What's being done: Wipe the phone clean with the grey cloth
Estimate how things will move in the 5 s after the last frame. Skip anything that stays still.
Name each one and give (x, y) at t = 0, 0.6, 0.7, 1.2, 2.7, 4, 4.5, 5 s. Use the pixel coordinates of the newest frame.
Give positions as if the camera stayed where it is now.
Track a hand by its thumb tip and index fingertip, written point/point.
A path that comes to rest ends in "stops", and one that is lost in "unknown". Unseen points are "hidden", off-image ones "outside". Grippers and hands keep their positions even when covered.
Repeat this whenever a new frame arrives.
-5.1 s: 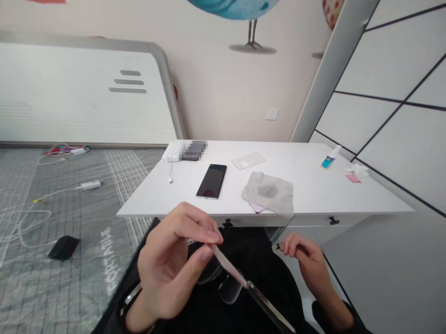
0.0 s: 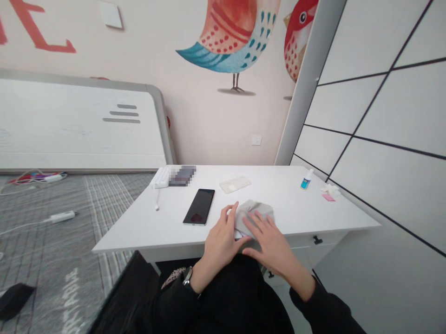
grey cleaning cloth: (252, 217) (259, 204) (253, 213) (253, 220) (255, 207) (250, 221) (260, 209) (259, 214)
lilac smartphone: (241, 232) (247, 221) (245, 229) (245, 230) (245, 222) (256, 214) (247, 221) (245, 226)
right hand: (245, 250)/(246, 217) (245, 229)/(245, 210) (242, 238)/(241, 214) (252, 243)/(247, 220) (245, 233)/(244, 211) (250, 256)/(245, 223) (251, 233)/(251, 211) (248, 243)/(247, 214)

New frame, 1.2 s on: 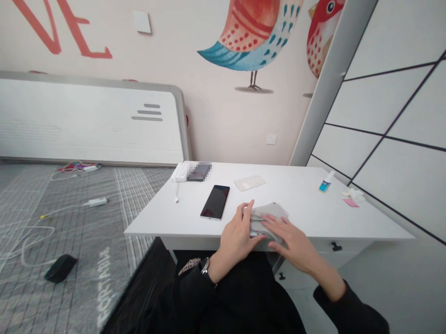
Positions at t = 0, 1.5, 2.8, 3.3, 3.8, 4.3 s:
grey cleaning cloth: (268, 220) (270, 207) (264, 221) (275, 210) (274, 214) (270, 216)
lilac smartphone: (259, 229) (260, 221) (272, 214) (262, 221) (259, 225) (254, 221)
left hand: (260, 235)/(253, 202) (260, 233)/(253, 202) (258, 233)/(254, 203) (260, 233)/(253, 203) (258, 233)/(254, 203) (258, 225)/(254, 214)
right hand: (266, 243)/(261, 219) (259, 232)/(259, 210) (264, 255)/(260, 222) (265, 233)/(266, 211) (262, 242)/(261, 214) (253, 251)/(264, 213)

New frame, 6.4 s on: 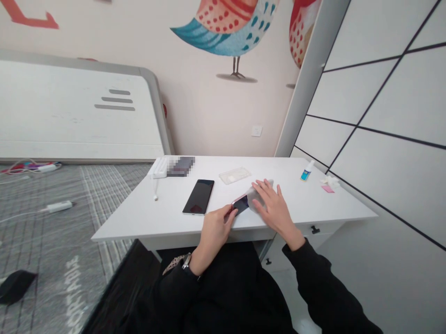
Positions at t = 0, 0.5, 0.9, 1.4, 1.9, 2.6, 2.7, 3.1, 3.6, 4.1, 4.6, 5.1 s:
grey cleaning cloth: (258, 192) (255, 197) (253, 198) (254, 198) (259, 198) (258, 198) (246, 206) (241, 203) (253, 189) (244, 190) (242, 189) (256, 192)
lilac smartphone: (245, 201) (244, 203) (243, 203) (244, 206) (246, 205) (246, 206) (241, 212) (239, 208) (244, 192) (246, 200) (245, 203) (248, 203)
left hand: (236, 211)/(235, 216) (235, 210)/(234, 218) (233, 207)/(231, 218) (236, 213)/(236, 218) (237, 214)/(236, 218) (237, 214)/(236, 217) (236, 214)/(235, 219) (236, 208)/(237, 209) (244, 207)/(241, 192) (244, 208)/(242, 208) (246, 208)/(244, 205) (247, 208)/(245, 208)
right hand: (249, 206)/(247, 187) (257, 206)/(251, 184) (250, 210)/(246, 186) (245, 211)/(247, 187) (246, 212)/(250, 187) (247, 209)/(247, 188) (239, 223)/(240, 194) (249, 209)/(242, 190) (255, 187)/(255, 175) (243, 193)/(239, 181) (248, 186)/(251, 186) (263, 190)/(256, 191)

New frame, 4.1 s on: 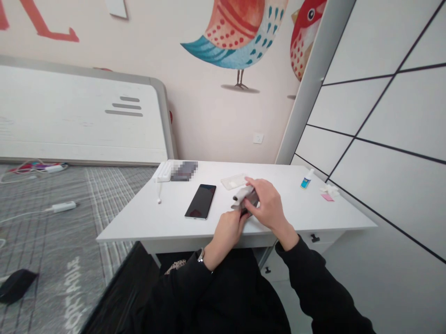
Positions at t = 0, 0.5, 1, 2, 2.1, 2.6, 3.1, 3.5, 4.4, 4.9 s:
grey cleaning cloth: (245, 196) (243, 194) (257, 197) (252, 207) (248, 214) (262, 201) (254, 207) (249, 212) (259, 203) (244, 213)
lilac smartphone: (247, 205) (245, 208) (249, 209) (244, 218) (253, 212) (249, 210) (245, 218) (256, 208) (247, 212) (255, 204)
right hand: (244, 198)/(241, 186) (249, 191)/(252, 192) (264, 196)/(257, 197) (239, 228)/(246, 199) (238, 230)/(243, 200) (244, 216)/(253, 193) (240, 222)/(247, 198) (240, 230)/(244, 202) (245, 217)/(253, 194) (239, 229)/(245, 198)

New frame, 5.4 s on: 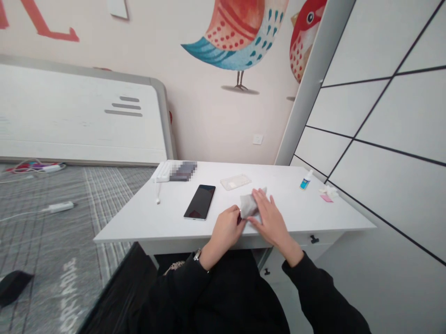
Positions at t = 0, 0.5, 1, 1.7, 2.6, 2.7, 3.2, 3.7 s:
grey cleaning cloth: (251, 205) (245, 216) (247, 211) (254, 203) (242, 216) (246, 211) (253, 210) (244, 213)
lilac smartphone: (242, 214) hidden hidden (241, 216) (240, 220) (240, 220) (239, 223) hidden
right hand: (243, 224)/(250, 195) (238, 231)/(243, 200) (242, 225)/(247, 197) (245, 223)/(249, 195) (242, 230)/(247, 198) (245, 225)/(249, 197) (245, 223)/(248, 196) (241, 228)/(242, 200)

